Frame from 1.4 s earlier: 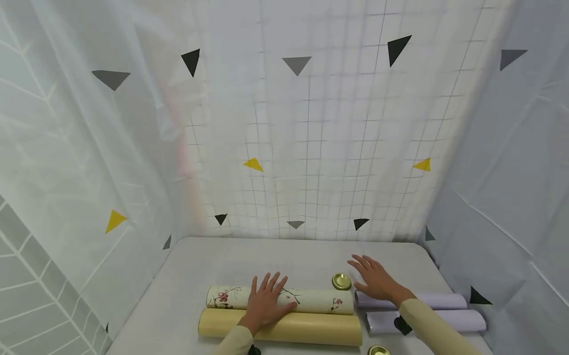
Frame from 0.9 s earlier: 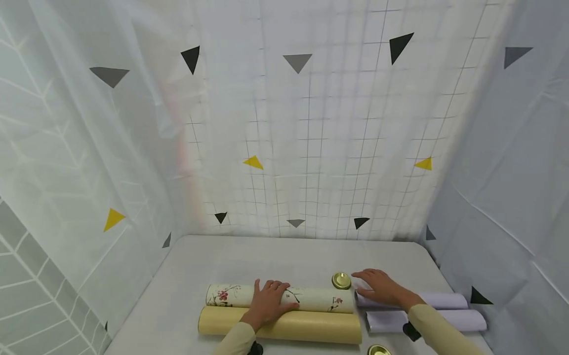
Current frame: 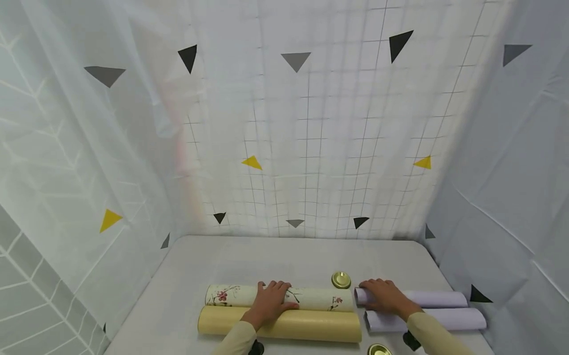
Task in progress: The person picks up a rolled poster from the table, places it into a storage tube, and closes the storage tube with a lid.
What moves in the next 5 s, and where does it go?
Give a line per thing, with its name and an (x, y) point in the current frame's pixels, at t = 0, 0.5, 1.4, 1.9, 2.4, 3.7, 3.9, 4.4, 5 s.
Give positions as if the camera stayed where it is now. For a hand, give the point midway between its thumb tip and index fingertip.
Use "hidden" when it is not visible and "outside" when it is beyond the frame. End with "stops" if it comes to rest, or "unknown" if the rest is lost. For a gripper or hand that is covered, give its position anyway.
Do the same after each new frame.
rolled white poster: (411, 299) (407, 297) (395, 297) (393, 296) (392, 296) (364, 293) (360, 294) (356, 294) (355, 292)
right hand: (368, 298) (363, 292) (353, 290) (360, 290) (385, 295) (364, 292) (360, 292) (360, 293) (391, 293)

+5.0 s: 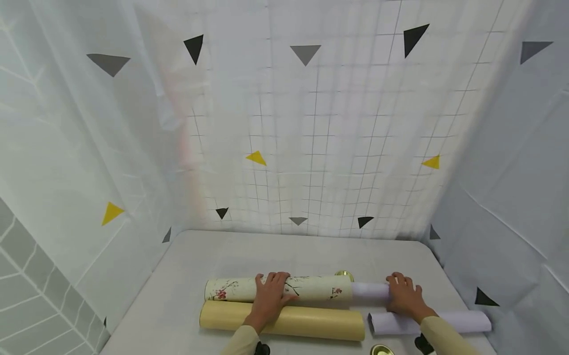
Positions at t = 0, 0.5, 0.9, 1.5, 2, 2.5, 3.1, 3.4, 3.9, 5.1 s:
right hand: (395, 293) (396, 295) (388, 291) (373, 292) (360, 291) (355, 291) (353, 291) (352, 291) (349, 292) (353, 290)

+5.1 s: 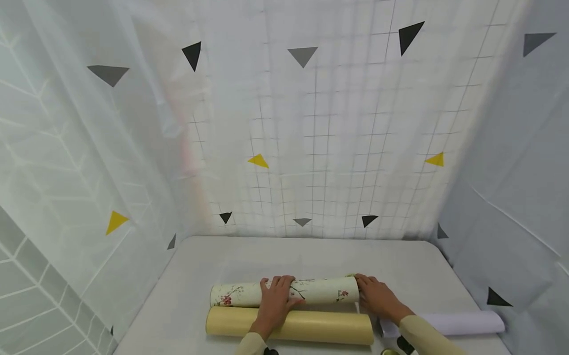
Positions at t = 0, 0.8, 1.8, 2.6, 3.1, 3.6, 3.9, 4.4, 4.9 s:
round gold lid: (353, 277) (363, 291) (361, 289) (359, 289) hidden hidden hidden hidden hidden
right hand: (361, 289) (364, 293) (368, 289) (360, 281) (360, 282) (359, 278) (356, 277) (351, 273) (349, 275)

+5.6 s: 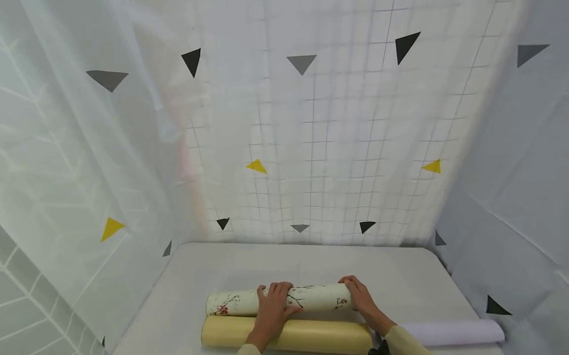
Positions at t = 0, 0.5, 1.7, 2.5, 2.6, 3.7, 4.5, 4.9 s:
left hand: (304, 298) (305, 296) (304, 296) (303, 298) (303, 298) (304, 295) (307, 304) (313, 320)
right hand: (350, 280) (348, 279) (349, 275) (340, 286) stops

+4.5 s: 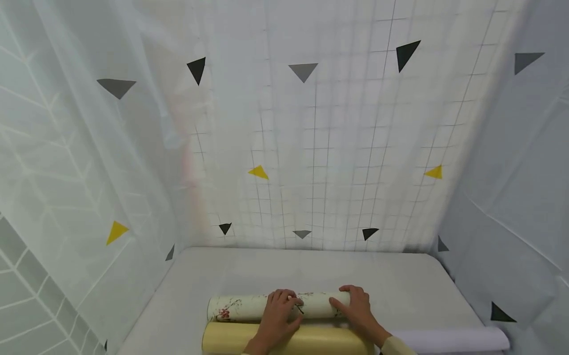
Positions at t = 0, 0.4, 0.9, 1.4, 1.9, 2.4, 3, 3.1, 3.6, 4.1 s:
rolled white poster: (445, 340) (445, 340) (445, 340) (445, 340) (445, 340) (445, 340) (443, 337) (443, 337) (432, 336) (430, 336)
left hand: (308, 312) (314, 329) (319, 342) stops
right hand: (341, 295) (341, 295) (344, 292) (357, 292) (374, 312) (384, 332) (390, 338) (388, 337) (375, 334) (373, 331)

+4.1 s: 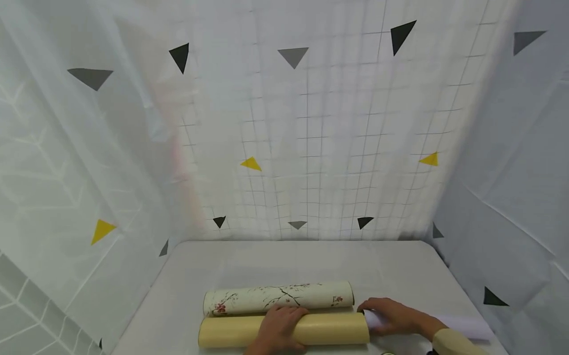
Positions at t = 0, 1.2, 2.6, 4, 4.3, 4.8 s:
rolled white poster: (425, 326) (416, 332) (389, 331) (376, 325) (374, 325) (369, 320)
right hand: (368, 321) (373, 325) (388, 334) (409, 331) (401, 329) (388, 324)

